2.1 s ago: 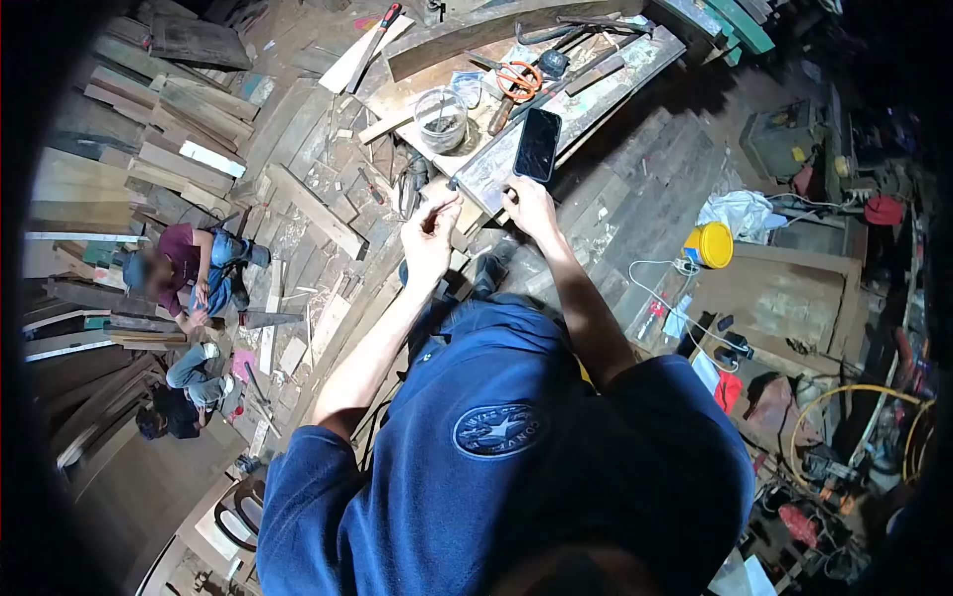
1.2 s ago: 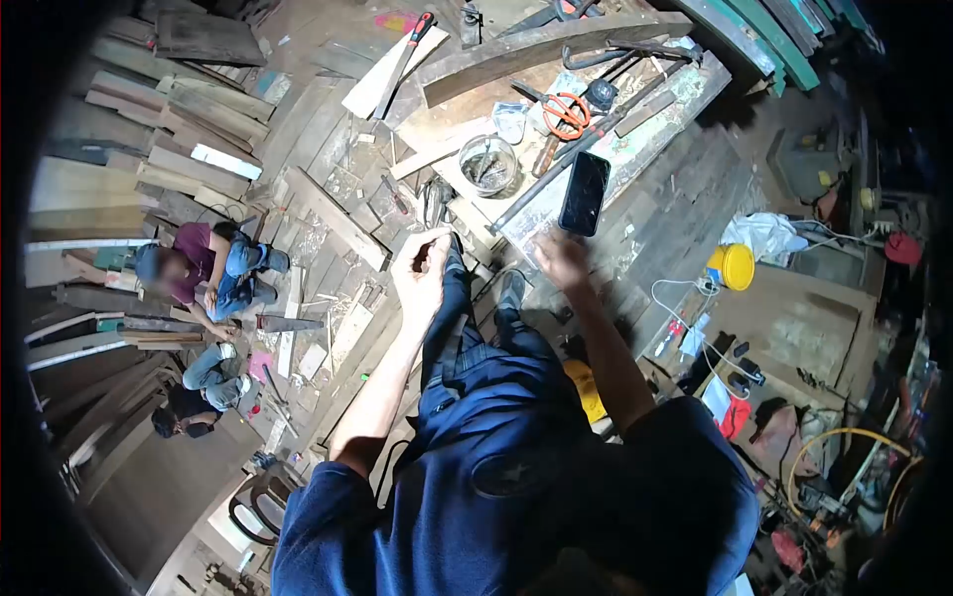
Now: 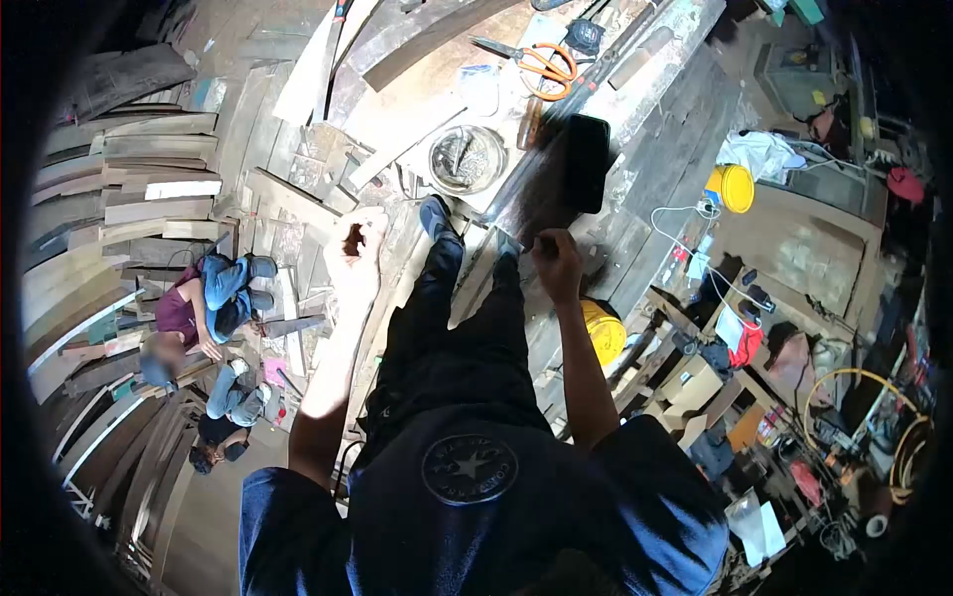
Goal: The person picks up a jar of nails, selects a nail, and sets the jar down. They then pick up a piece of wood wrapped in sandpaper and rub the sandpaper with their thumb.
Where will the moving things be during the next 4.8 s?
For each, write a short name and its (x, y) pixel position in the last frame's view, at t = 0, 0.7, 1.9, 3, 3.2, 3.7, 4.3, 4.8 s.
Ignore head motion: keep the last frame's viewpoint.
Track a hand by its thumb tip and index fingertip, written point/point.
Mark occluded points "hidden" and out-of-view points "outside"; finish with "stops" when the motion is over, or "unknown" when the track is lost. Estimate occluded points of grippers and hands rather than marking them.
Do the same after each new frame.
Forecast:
clear plastic jar of nails: (466, 159) (466, 159) (466, 159) (692, 381) (716, 346) (761, 373) (730, 390) (465, 498)
left hand: (381, 224)/(379, 213) (518, 224)/(515, 216) (446, 175)/(417, 191) (682, 576)/(631, 588) outside outside outside outside
right hand: (537, 241)/(543, 234) (541, 245)/(545, 237) (546, 234)/(547, 233) (787, 374)/(737, 362) (815, 400)/(796, 392) (830, 434)/(837, 401) (823, 439)/(808, 428) outside

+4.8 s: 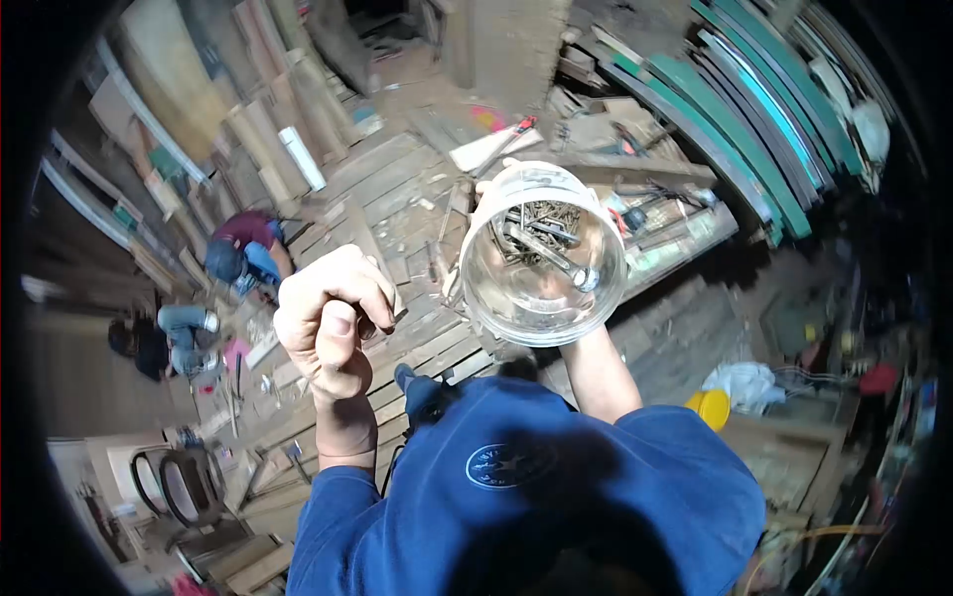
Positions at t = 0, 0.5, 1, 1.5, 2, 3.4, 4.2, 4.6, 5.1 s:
clear plastic jar of nails: (541, 253) (262, 263) (192, 265) (177, 285) (183, 301) (176, 334) (196, 355) (218, 358) (251, 370)
left hand: (337, 313)/(382, 313) (130, 322)/(138, 314) (141, 307)/(139, 288) (166, 316)/(165, 311) (176, 319)/(174, 309) (173, 354)/(172, 338) (207, 354)/(210, 348) (224, 355)/(227, 351) (240, 373)/(244, 367)
right hand: (591, 188)/(509, 173) (274, 184)/(233, 210) (190, 224)/(176, 245) (170, 246)/(162, 279) (176, 263)/(167, 297) (162, 297)/(157, 326) (181, 321)/(184, 351) (208, 334)/(212, 359) (238, 346)/(248, 376)

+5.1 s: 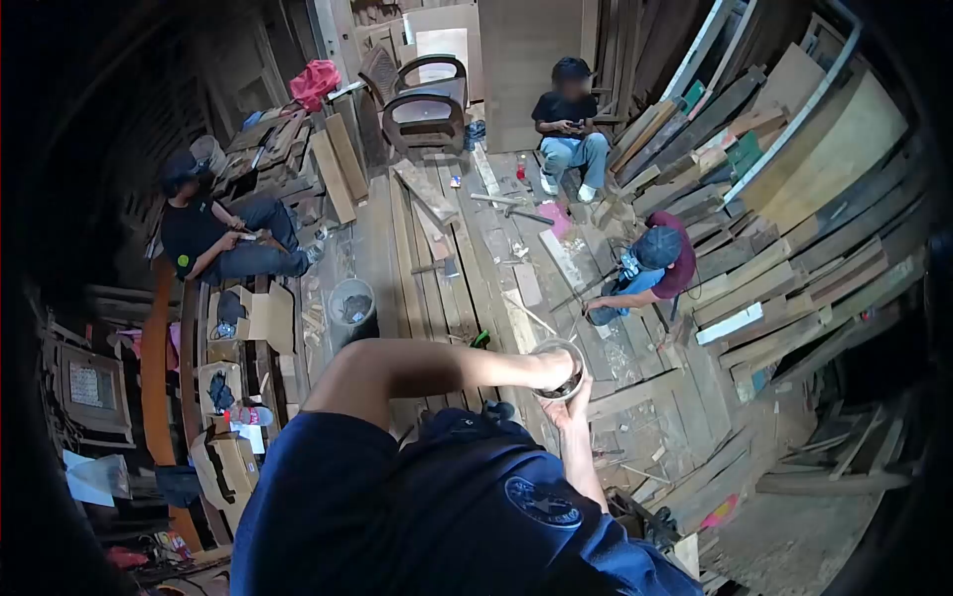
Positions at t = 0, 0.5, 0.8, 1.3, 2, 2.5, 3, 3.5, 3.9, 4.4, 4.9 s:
clear plastic jar of nails: (560, 371) (551, 389) (560, 408) (587, 426) (582, 422) (590, 428) (602, 433) (597, 431) (598, 432) (592, 439) (596, 441)
small metal nail: hidden hidden hidden hidden hidden hidden (643, 418) (641, 433) (631, 434) (622, 432) (631, 429)
left hand: (563, 375)/(567, 375) (552, 400)/(559, 396) (567, 418)/(571, 411) (597, 438)/(594, 430) (580, 434)/(580, 426) (606, 433)/(616, 431) (647, 440)/(650, 438) (648, 420)/(654, 428) (625, 432)/(636, 423) (611, 431)/(625, 426) (627, 430)/(636, 426)
right hand: (589, 365)/(554, 360) (585, 384)/(558, 381) (596, 404)/(573, 398) (618, 420)/(589, 404) (606, 411)/(582, 401) (623, 415)/(605, 404) (645, 423)/(624, 400) (641, 429)/(629, 403) (644, 432)/(628, 401) (643, 436)/(630, 407) (646, 445)/(639, 417)

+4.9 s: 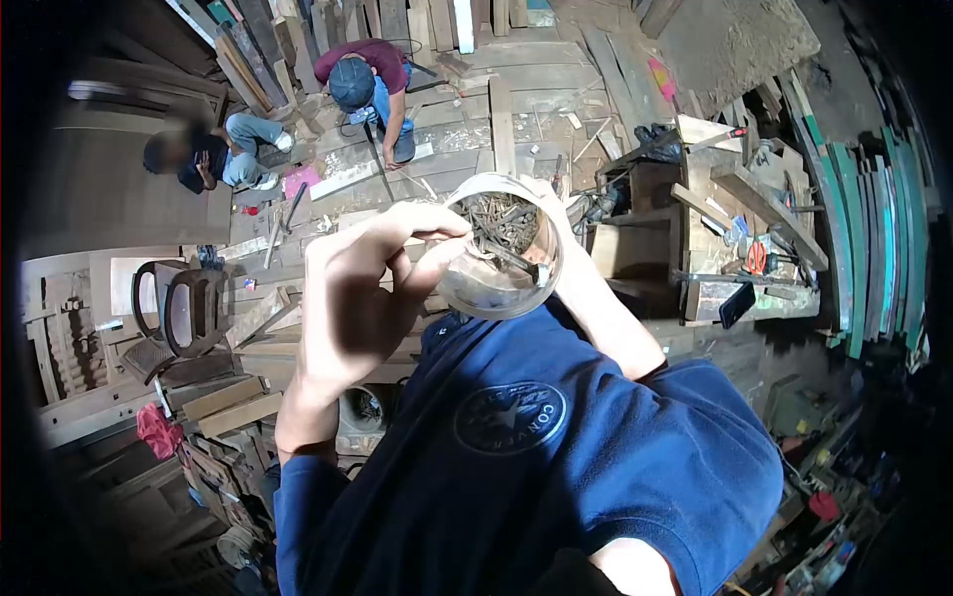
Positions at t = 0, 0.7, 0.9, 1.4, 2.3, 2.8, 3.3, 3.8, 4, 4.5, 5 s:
clear plastic jar of nails: (497, 244) (489, 241) (484, 240) (492, 234) (525, 222) (502, 209) (497, 204) (496, 211) (493, 211) (488, 211) (479, 218)
small metal nail: (456, 238) (436, 237) (434, 242) (448, 243) (515, 220) hidden hidden hidden hidden hidden hidden
left hand: (456, 245)/(453, 228) (432, 245)/(434, 224) (431, 249)/(428, 229) (438, 246)/(440, 227) (491, 225)/(502, 201) (468, 252)/(500, 213) (482, 244)/(516, 212) (491, 251)/(509, 228) (478, 256)/(511, 222) (481, 230)/(503, 202) (474, 253)/(496, 223)
right hand: (526, 174)/(480, 178) (525, 166)/(470, 179) (523, 165)/(468, 176) (528, 157)/(466, 169) (567, 147)/(506, 144) (560, 147)/(509, 143) (539, 159)/(488, 158) (541, 168)/(493, 168) (538, 168)/(490, 167) (532, 169)/(484, 171) (524, 171)/(479, 174)

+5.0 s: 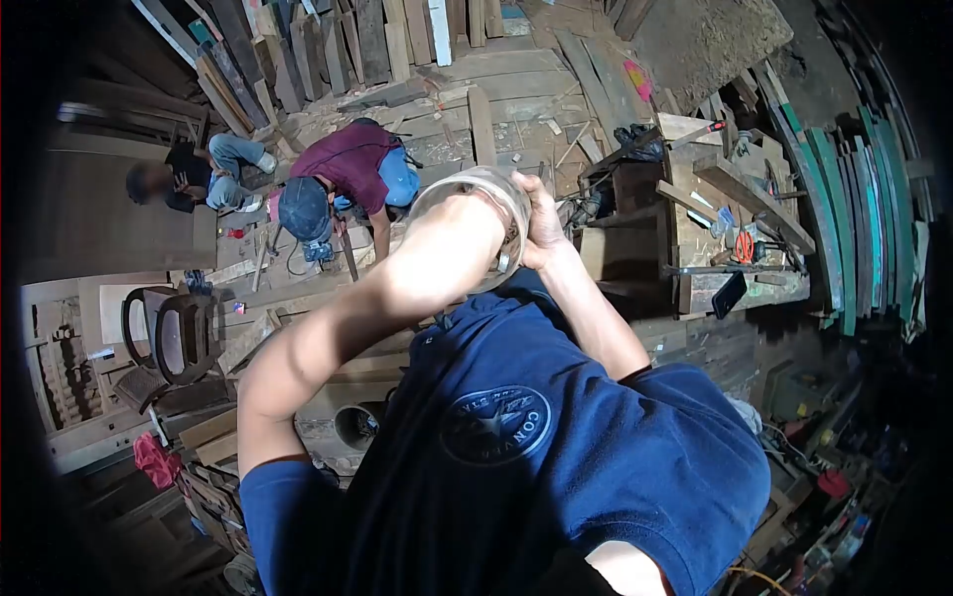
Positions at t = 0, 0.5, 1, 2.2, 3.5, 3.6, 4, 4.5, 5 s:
clear plastic jar of nails: (476, 221) (477, 218) (484, 215) (521, 246) (605, 229) (617, 231) (685, 255) (718, 266) (705, 229)
left hand: (476, 253)/(495, 223) (462, 220)/(453, 220) (488, 240)/(483, 236) (505, 255)/(507, 244) (633, 228)/(659, 196) (660, 232)/(684, 203) (750, 268)/(773, 241) (783, 288)/(804, 270) (765, 346)/(781, 323)
right hand: (519, 171)/(473, 177) (515, 163)/(468, 164) (524, 159)/(478, 163) (570, 183)/(496, 184) (655, 188)/(611, 168) (664, 188)/(619, 168) (728, 217)/(685, 187) (760, 232)/(708, 199) (755, 188)/(686, 158)

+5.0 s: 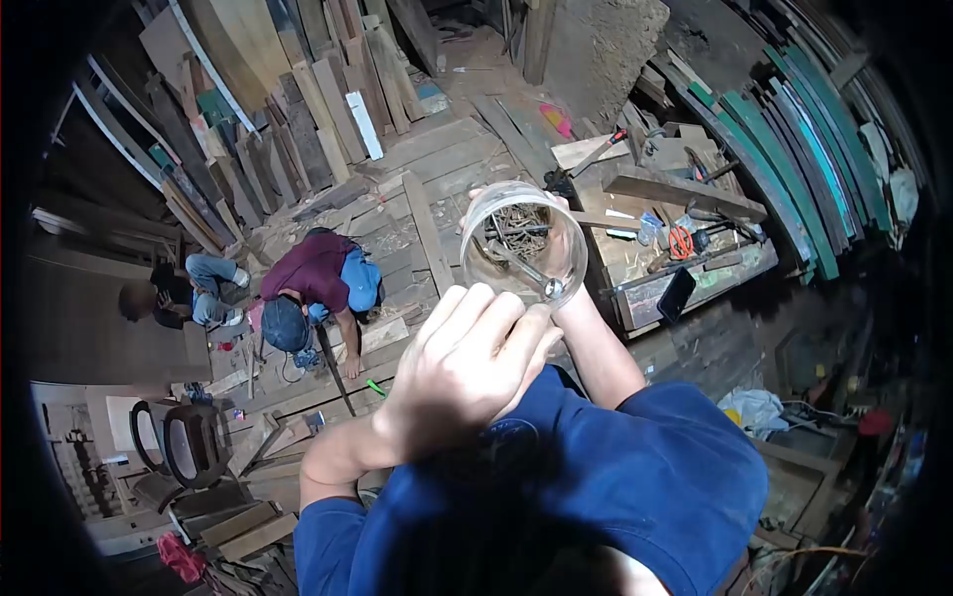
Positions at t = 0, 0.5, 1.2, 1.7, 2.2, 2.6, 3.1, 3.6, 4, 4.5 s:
clear plastic jar of nails: (521, 246) (488, 215) (476, 178) (451, 179) (463, 197) (459, 199) (445, 215) (445, 213) (445, 224) (450, 238)
left hand: (541, 340)/(538, 310) (528, 343)/(516, 304) (485, 296)/(474, 259) (464, 272)/(459, 233) (453, 275)/(455, 242) (443, 279)/(468, 219) (473, 245)/(490, 196) (443, 267)/(454, 210) (410, 319)/(427, 259) (417, 319)/(435, 264)
right hand: (559, 183)/(482, 190) (529, 144)/(439, 155) (536, 115)/(432, 116) (496, 123)/(444, 120) (512, 138)/(436, 133) (511, 147)/(438, 141) (501, 159)/(426, 155) (482, 158)/(418, 157) (489, 154)/(407, 156) (491, 174)/(417, 172)

